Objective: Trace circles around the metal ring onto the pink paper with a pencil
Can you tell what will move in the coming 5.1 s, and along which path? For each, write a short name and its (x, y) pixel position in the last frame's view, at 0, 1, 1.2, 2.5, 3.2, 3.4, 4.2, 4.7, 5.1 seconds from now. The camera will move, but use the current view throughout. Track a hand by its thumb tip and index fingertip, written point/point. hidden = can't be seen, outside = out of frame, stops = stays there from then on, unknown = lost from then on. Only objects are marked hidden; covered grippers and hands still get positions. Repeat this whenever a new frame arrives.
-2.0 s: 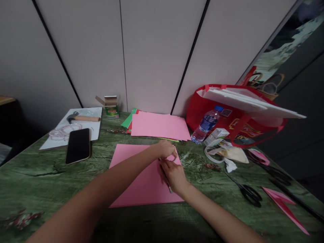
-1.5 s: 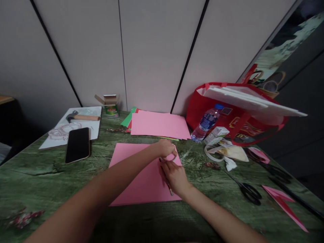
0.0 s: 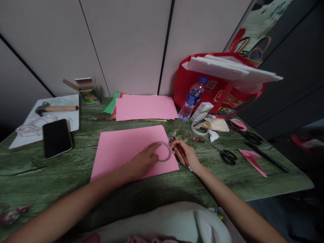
red pencil: (182, 154) (187, 153) (187, 153) (153, 134) (163, 129) (167, 129) (189, 139) (189, 145) (197, 163)
left hand: (155, 159)/(155, 163) (158, 167)/(158, 161) (158, 167)/(158, 161) (163, 168)/(173, 162) (163, 167)/(172, 162) (163, 167)/(173, 162) (167, 165)/(174, 164) (165, 165)/(171, 167) (163, 165)/(172, 166)
right hand: (174, 147)/(172, 146) (176, 145)/(175, 143) (176, 145)/(174, 144) (149, 143)/(149, 144) (158, 137)/(159, 140) (160, 136)/(162, 139) (180, 142)/(179, 143) (180, 146)/(177, 148) (185, 160)/(182, 162)

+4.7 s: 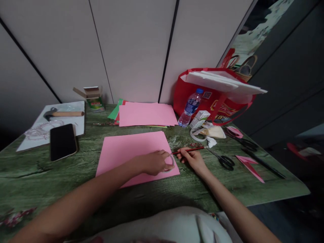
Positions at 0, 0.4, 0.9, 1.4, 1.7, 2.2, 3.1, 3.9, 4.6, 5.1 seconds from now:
metal ring: (165, 161) (165, 161) (164, 162) (165, 163) (165, 163) (164, 163) hidden (163, 162) (169, 145) (140, 161)
red pencil: (189, 150) (198, 167) (195, 183) (194, 187) (189, 187) (172, 186) (144, 150) (171, 131) (182, 154) (150, 170)
pink paper sheet: (136, 157) (136, 157) (136, 157) (136, 157) (136, 157) (136, 157) (136, 157) (136, 157) (141, 153) (143, 154)
right hand: (180, 150)/(178, 153) (185, 164)/(183, 166) (182, 176)/(182, 178) (180, 180)/(179, 182) (176, 183)/(174, 184) (161, 177)/(157, 178) (145, 161)/(148, 159) (167, 133)/(166, 134) (173, 156)/(178, 157) (142, 173)/(147, 172)

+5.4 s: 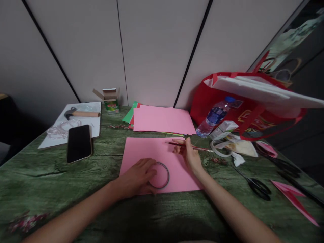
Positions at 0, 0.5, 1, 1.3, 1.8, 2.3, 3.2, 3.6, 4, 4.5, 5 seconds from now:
metal ring: (158, 175) (162, 170) stops
red pencil: (186, 146) (185, 147) (175, 141) (160, 139) (158, 143) (153, 145) (166, 140) (180, 148) (196, 166) (196, 173) (197, 194)
left hand: (157, 195)/(154, 178) (163, 187)/(157, 177) (167, 186)/(173, 178) (165, 184)/(172, 177) (165, 183)/(172, 177) (164, 183)/(173, 177) (165, 183)/(172, 177) (165, 182)/(172, 179) (157, 176)/(169, 183) (156, 175)/(172, 172) (158, 176)/(168, 174)
right hand: (186, 140)/(173, 144) (178, 142)/(174, 143) (169, 139)/(170, 148) (155, 141)/(156, 149) (152, 146)/(153, 153) (149, 150)/(152, 157) (159, 144)/(164, 153) (171, 152)/(174, 160) (184, 164)/(180, 164) (182, 172)/(181, 174) (182, 186)/(182, 192)

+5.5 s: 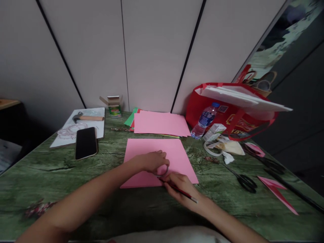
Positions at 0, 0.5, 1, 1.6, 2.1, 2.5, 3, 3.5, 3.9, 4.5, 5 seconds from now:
metal ring: (160, 165) (159, 165) (160, 166) (160, 166) (158, 165) (159, 167) (158, 165) (159, 165) (139, 167) stops
red pencil: (177, 189) (164, 198) (161, 201) (184, 164) (148, 143) (144, 151) (156, 136) (173, 137) (176, 143) stops
left hand: (158, 172)/(165, 170) (156, 172)/(165, 168) (156, 172)/(166, 168) (159, 170)/(165, 168) (159, 177)/(167, 167) (160, 187)/(171, 167) (158, 185)/(167, 168) (149, 174)/(152, 175) (128, 174)/(133, 175) (129, 177)/(130, 171) (129, 180)/(131, 165)
right hand: (167, 183)/(164, 185) (158, 187)/(156, 186) (158, 188)/(155, 190) (170, 170)/(167, 174) (146, 150)/(145, 148) (144, 157)/(145, 157) (153, 141)/(155, 142) (167, 136)/(168, 140) (167, 140)/(165, 140) stops

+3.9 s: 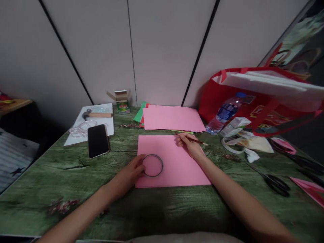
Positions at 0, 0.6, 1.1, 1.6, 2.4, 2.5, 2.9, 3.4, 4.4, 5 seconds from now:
red pencil: (191, 139) (190, 140) (190, 140) (190, 140) (162, 136) (152, 139) (142, 140) (140, 147) (167, 139) (172, 146)
left hand: (142, 173)/(147, 173) (143, 175)/(144, 170) (143, 179)/(144, 163) (142, 175)/(143, 170) (154, 173)/(162, 171) (155, 174)/(162, 171) (154, 176)/(162, 171) (154, 176)/(161, 170) (157, 175)/(161, 172) (153, 174)/(161, 171)
right hand: (181, 136)/(179, 136) (180, 137)/(179, 137) (180, 136)/(178, 137) (180, 137)/(179, 137) (154, 138)/(156, 141) (144, 141)/(148, 144) (136, 145)/(140, 151) (134, 150)/(139, 153) (159, 141)/(161, 149) (163, 147)/(163, 154)

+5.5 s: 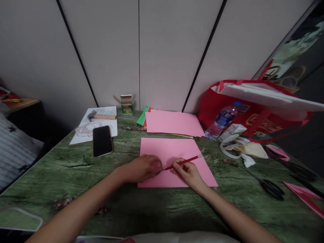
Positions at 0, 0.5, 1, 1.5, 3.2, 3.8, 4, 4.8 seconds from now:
metal ring: (152, 166) (153, 166) (153, 167) (153, 167) hidden hidden (153, 167) (144, 141)
red pencil: (182, 163) (185, 179) (181, 194) (168, 196) (124, 158) (146, 136) (169, 130) (186, 182)
left hand: (155, 175)/(162, 174) (147, 168)/(162, 172) (150, 170)/(159, 172) (152, 172)/(157, 174) (162, 170)/(164, 168) (158, 167)/(159, 168) (148, 169)/(158, 165) (143, 146)/(139, 135)
right hand: (173, 164)/(172, 169) (173, 174)/(169, 173) (172, 186)/(167, 186) (159, 189)/(154, 187) (134, 167)/(132, 168) (143, 146)/(147, 145) (163, 135)/(164, 136) (179, 186)/(175, 176)

